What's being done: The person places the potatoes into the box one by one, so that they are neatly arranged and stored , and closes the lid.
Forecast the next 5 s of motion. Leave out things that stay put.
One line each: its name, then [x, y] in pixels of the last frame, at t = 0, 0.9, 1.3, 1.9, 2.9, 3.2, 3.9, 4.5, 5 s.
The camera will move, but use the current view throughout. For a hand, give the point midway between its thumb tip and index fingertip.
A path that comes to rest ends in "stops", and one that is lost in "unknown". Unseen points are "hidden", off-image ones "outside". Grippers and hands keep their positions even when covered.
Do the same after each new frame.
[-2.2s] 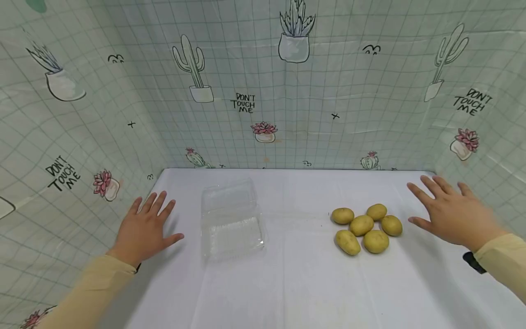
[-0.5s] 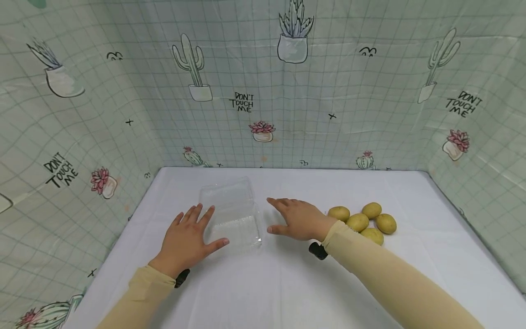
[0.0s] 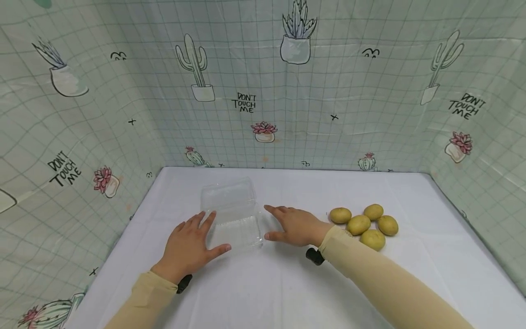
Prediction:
clear plastic clamshell box: [232, 218] [230, 218] [236, 218] [259, 221] [283, 227] stops
left hand: [224, 229] [216, 231] [223, 232] [245, 234] [265, 239] stops
right hand: [267, 219] [257, 224] [265, 225] [288, 230] [312, 239] [312, 239] [317, 238] [355, 231] [371, 235]

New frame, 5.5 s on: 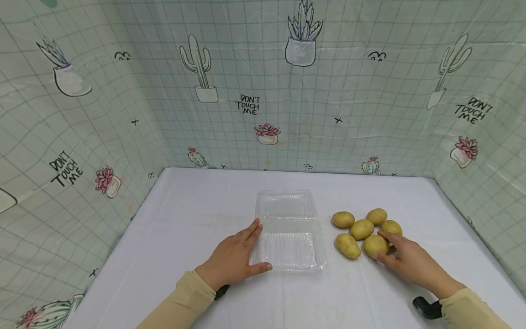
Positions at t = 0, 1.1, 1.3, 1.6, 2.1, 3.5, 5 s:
round yellow potato: [376, 246] [376, 246] [376, 246] [375, 247] [376, 248] [343, 223] [279, 241]
right hand: [375, 243] [373, 244] [373, 245] [372, 244] [372, 246] [341, 224] [283, 237]

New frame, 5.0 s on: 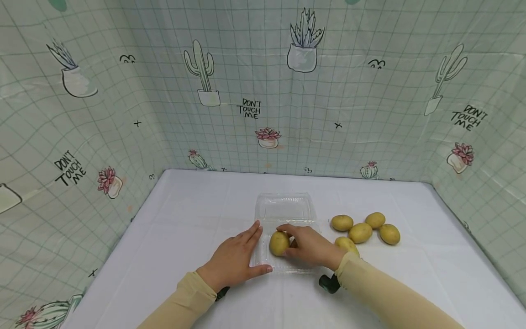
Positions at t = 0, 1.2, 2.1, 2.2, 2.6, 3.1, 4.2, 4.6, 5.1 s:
right hand: [282, 239] [278, 238] [280, 239] [280, 239] [286, 237] [310, 229] [353, 245] [348, 245] [345, 249]

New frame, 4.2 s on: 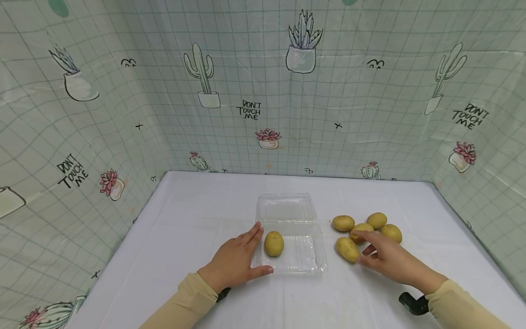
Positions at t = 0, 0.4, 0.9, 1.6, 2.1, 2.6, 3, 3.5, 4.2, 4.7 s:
oblong yellow potato: [348, 249] [346, 250] [345, 251] [345, 252] [345, 252] [345, 252] [345, 252] [345, 252] [346, 244] [342, 233]
right hand: [354, 245] [349, 245] [346, 249] [343, 250] [343, 249] [344, 250] [343, 250] [343, 250] [345, 243] [341, 233]

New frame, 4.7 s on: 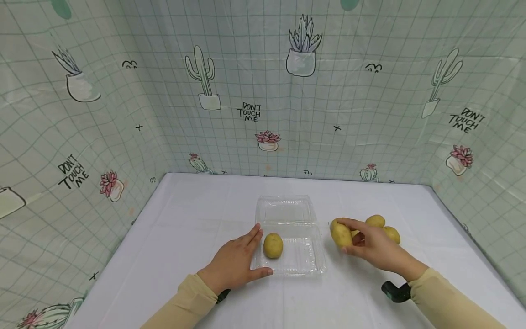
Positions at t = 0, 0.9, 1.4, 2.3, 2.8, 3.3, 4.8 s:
oblong yellow potato: [341, 234] [306, 235] [296, 240] [289, 246] stops
right hand: [340, 234] [305, 233] [295, 238] [288, 243] stops

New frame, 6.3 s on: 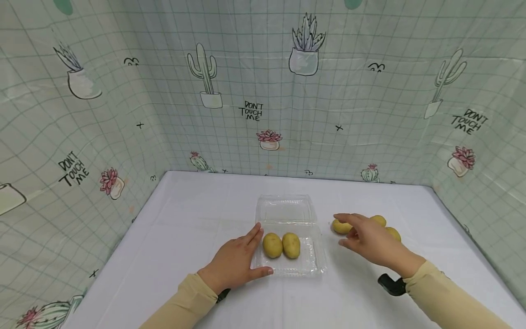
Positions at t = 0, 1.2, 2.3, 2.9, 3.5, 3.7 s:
right hand: [338, 229] [390, 237] stops

